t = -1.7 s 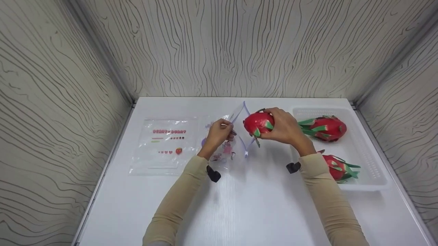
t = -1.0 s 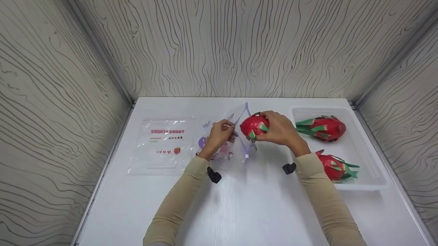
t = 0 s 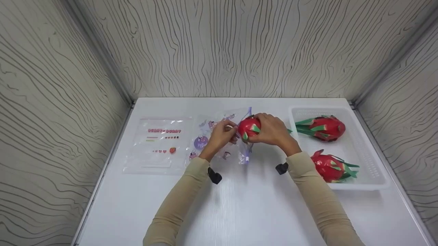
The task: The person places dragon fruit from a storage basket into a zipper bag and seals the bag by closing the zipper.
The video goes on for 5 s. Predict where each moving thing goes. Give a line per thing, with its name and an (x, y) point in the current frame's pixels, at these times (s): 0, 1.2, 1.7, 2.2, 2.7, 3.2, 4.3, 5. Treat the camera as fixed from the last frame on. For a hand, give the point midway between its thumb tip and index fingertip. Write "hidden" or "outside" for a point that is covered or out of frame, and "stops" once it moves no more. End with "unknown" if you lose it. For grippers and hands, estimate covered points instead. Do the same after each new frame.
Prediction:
red dragon fruit: (252, 129) (252, 131) (248, 133) (245, 135) (245, 135) (245, 137) (246, 144) (243, 141)
right hand: (256, 134) (253, 135) (252, 139) (249, 141) (250, 140) (256, 142) (264, 156) (261, 152)

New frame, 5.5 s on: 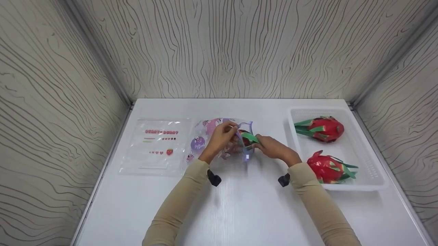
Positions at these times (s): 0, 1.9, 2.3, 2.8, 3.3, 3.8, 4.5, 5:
red dragon fruit: (240, 141) (212, 137) hidden hidden hidden (208, 145) stops
right hand: (258, 150) (241, 147) unknown

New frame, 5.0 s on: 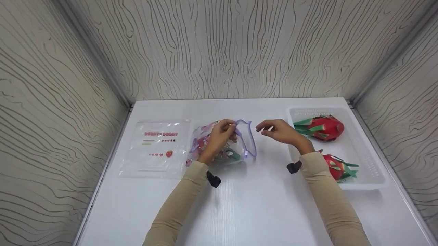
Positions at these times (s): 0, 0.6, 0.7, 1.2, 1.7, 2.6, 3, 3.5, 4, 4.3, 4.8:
right hand: (264, 137) (279, 128) (282, 127) (290, 123) (297, 121) (312, 122) (316, 123) (320, 125) (325, 128) (327, 130) (331, 132)

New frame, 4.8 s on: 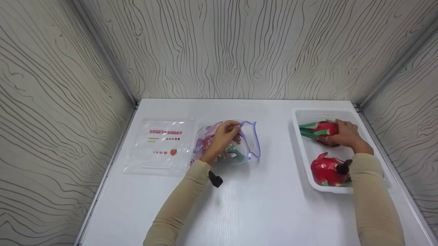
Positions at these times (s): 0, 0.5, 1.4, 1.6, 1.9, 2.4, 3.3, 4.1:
right hand: (337, 135) (339, 140) (336, 145) (335, 146) (335, 146) (335, 145) (332, 140) (331, 137)

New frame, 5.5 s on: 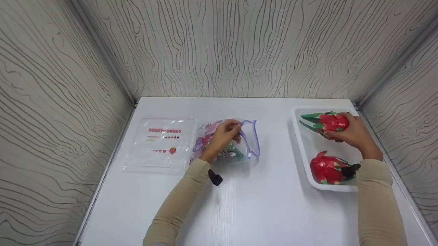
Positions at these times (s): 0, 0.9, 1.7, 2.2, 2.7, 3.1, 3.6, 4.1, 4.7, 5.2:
red dragon fruit: (332, 124) (330, 117) (321, 116) (314, 117) (308, 119) (303, 119) (298, 120) (293, 122) (286, 124) (280, 126)
left hand: (246, 132) (246, 130) (245, 128) (244, 126) (243, 124) (243, 122) stops
right hand: (337, 129) (337, 124) (326, 122) (319, 124) (313, 125) (309, 126) (303, 126) (298, 127) (291, 130) (285, 132)

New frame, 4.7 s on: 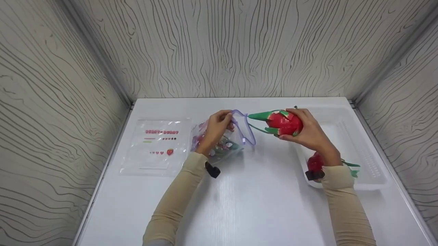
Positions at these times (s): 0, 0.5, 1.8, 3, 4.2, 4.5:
red dragon fruit: (283, 124) (277, 125) (265, 127) (254, 126) (249, 127) (247, 128)
right hand: (288, 129) (282, 131) (269, 133) (259, 132) (253, 133) (251, 133)

